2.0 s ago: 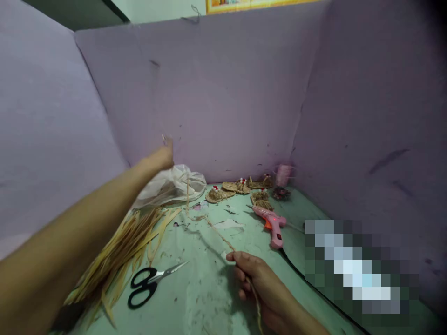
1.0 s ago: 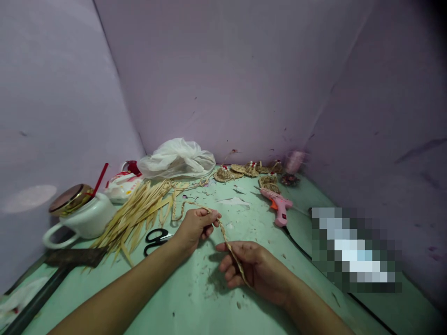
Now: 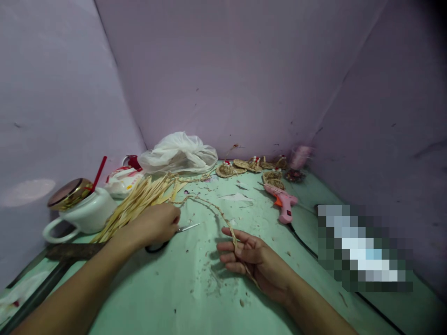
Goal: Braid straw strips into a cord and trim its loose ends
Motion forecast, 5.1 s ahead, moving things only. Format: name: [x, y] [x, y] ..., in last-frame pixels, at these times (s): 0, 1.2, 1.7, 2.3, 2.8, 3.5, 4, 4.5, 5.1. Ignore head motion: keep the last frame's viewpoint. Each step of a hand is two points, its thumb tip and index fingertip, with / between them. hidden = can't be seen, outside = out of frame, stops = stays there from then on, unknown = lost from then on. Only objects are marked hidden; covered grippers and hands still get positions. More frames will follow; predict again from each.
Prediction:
braided straw cord: [215, 209] [231, 203] [226, 200] [228, 201] [231, 204] [224, 202] [224, 202] [223, 207] [221, 206]
black-handled scissors: [176, 233] hidden hidden [194, 219] [214, 244] [209, 237] [207, 234] stops
right hand: [232, 251]/[223, 231] [240, 232]/[236, 227] [234, 229]/[234, 226] [241, 229]/[236, 225] [240, 231]/[236, 223] [237, 237]/[234, 224] [238, 236]/[235, 223] [241, 227]/[234, 224] [238, 230]/[235, 222]

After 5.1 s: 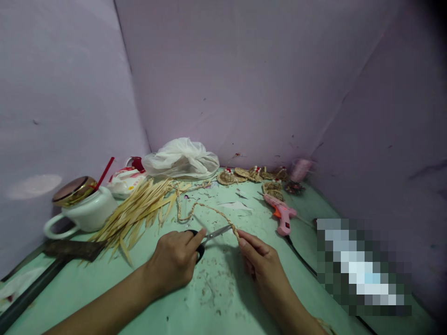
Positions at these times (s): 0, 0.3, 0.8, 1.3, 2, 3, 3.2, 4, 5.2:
braided straw cord: [221, 213] [221, 214] [217, 213] [220, 215] [220, 217] [229, 217] [227, 219] [228, 233] [223, 228]
black-handled scissors: [206, 238] [207, 237] [203, 235] [208, 238] [206, 238] [201, 229] [210, 241] [202, 227] [203, 253]
left hand: [194, 249]/[206, 231] [194, 249]/[206, 231] [193, 248]/[205, 230] [195, 251]/[208, 231] [191, 249]/[207, 233] [193, 243]/[203, 225] [198, 255]/[209, 232] [195, 245]/[201, 225] [188, 262]/[204, 255]
right hand: [237, 238]/[233, 231] [239, 241]/[233, 231] [241, 239]/[235, 232] [242, 240]/[235, 235] [244, 241]/[238, 236] [246, 238]/[239, 235] [243, 239]/[237, 232] [241, 236]/[240, 245] [247, 243]/[242, 248]

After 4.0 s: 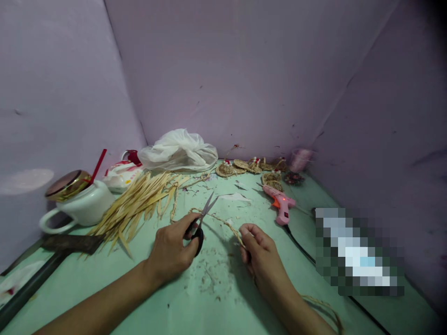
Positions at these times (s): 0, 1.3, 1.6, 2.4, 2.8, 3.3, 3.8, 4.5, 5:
braided straw cord: [227, 224] [222, 220] [214, 211] [214, 214] [224, 222] [212, 218] [206, 217] [206, 223] [202, 224]
black-handled scissors: [200, 219] [202, 244] [211, 234] [211, 238] [203, 226] [209, 237] [207, 232] [208, 239] [205, 241]
left hand: [194, 237]/[200, 216] [187, 252]/[202, 245] [198, 251]/[209, 231] [199, 253]/[211, 231] [194, 241]/[205, 224] [198, 251]/[210, 229] [195, 248]/[206, 226] [195, 253]/[209, 232] [190, 252]/[209, 233]
right hand: [239, 226]/[238, 235] [246, 233]/[240, 238] [235, 233]/[235, 244] [232, 236]/[231, 230] [234, 236]/[233, 230] [233, 238]/[230, 232] [237, 239]/[231, 231] [233, 240]/[227, 236] [231, 243]/[225, 241]

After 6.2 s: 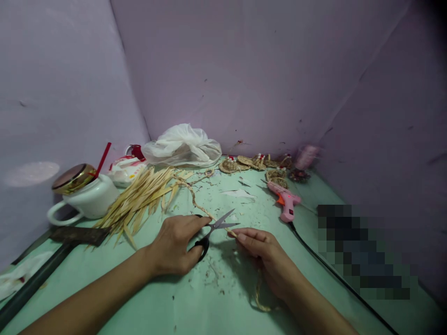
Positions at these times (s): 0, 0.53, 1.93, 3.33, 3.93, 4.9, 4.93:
braided straw cord: [204, 211] [211, 217] [207, 219] [212, 216] [213, 219] [219, 233] [219, 231]
black-handled scissors: [210, 227] [213, 236] [214, 239] [213, 236] [211, 236] [207, 221] [208, 223]
left hand: [199, 245]/[212, 222] [198, 249]/[215, 228] [196, 253]/[216, 233] [199, 249]/[214, 223] [196, 246]/[214, 229] [197, 236]/[209, 218] [197, 237]/[209, 219]
right hand: [235, 234]/[228, 235] [231, 241]/[228, 233] [228, 247]/[224, 240] [229, 241]/[228, 233] [229, 243]/[229, 239] [223, 245]/[225, 252] [224, 244]/[225, 250]

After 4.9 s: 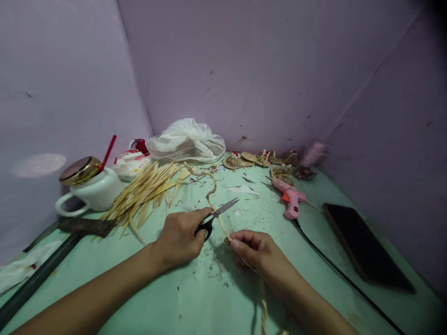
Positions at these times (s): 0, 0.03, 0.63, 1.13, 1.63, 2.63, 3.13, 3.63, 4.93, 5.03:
braided straw cord: [223, 228] [224, 226] [216, 212] [210, 215] [209, 218] [226, 225] [217, 235] [221, 233] [235, 230] [234, 230]
black-handled scissors: [212, 216] [212, 218] [216, 231] [215, 236] [214, 238] [206, 217] [186, 196] [196, 205] [217, 230] [217, 231]
left hand: [201, 230]/[213, 213] [201, 231]/[213, 214] [200, 246]/[219, 224] [196, 247]/[218, 233] [195, 247]/[215, 234] [195, 231]/[214, 218] [200, 202]/[192, 192] [210, 212]/[201, 197] [203, 244]/[218, 225] [203, 245]/[218, 225]
right hand: [228, 239]/[229, 246] [229, 238]/[229, 245] [234, 242]/[228, 234] [235, 252]/[228, 244] [238, 252]/[229, 242] [241, 247]/[234, 235] [231, 262]/[227, 252] [223, 247]/[215, 244] [239, 238]/[233, 230] [239, 239]/[233, 231]

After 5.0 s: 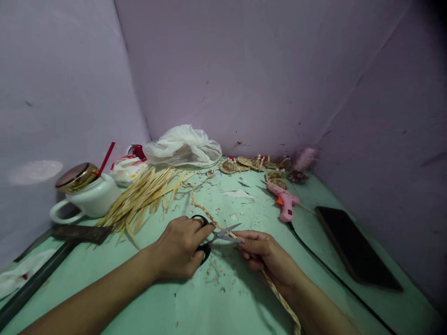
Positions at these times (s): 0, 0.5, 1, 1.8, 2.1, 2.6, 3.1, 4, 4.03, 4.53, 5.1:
braided straw cord: [230, 234] [216, 225] [230, 230] [235, 225] [242, 222] [237, 217] [241, 223] [247, 208] [247, 209] [236, 216] [230, 223]
black-handled scissors: [214, 235] [212, 236] [209, 223] [212, 227] [212, 230] [213, 232] [209, 229] [196, 230] [196, 235] [183, 262] hidden
left hand: [200, 250]/[215, 230] [196, 246]/[215, 231] [200, 240]/[212, 222] [205, 245]/[216, 227] [200, 249]/[215, 224] [198, 248]/[215, 227] [194, 241]/[214, 229] [185, 238]/[194, 228] [184, 241]/[195, 233] [231, 220]/[227, 216] [228, 211]/[229, 214]
right hand: [235, 243]/[230, 235] [236, 242]/[232, 237] [237, 238]/[230, 231] [243, 233]/[245, 235] [257, 239]/[248, 245] [258, 239]/[247, 245] [257, 240]/[247, 246] [253, 224]/[250, 217] [252, 224]/[249, 218] [241, 229]/[237, 223] [231, 234]/[228, 233]

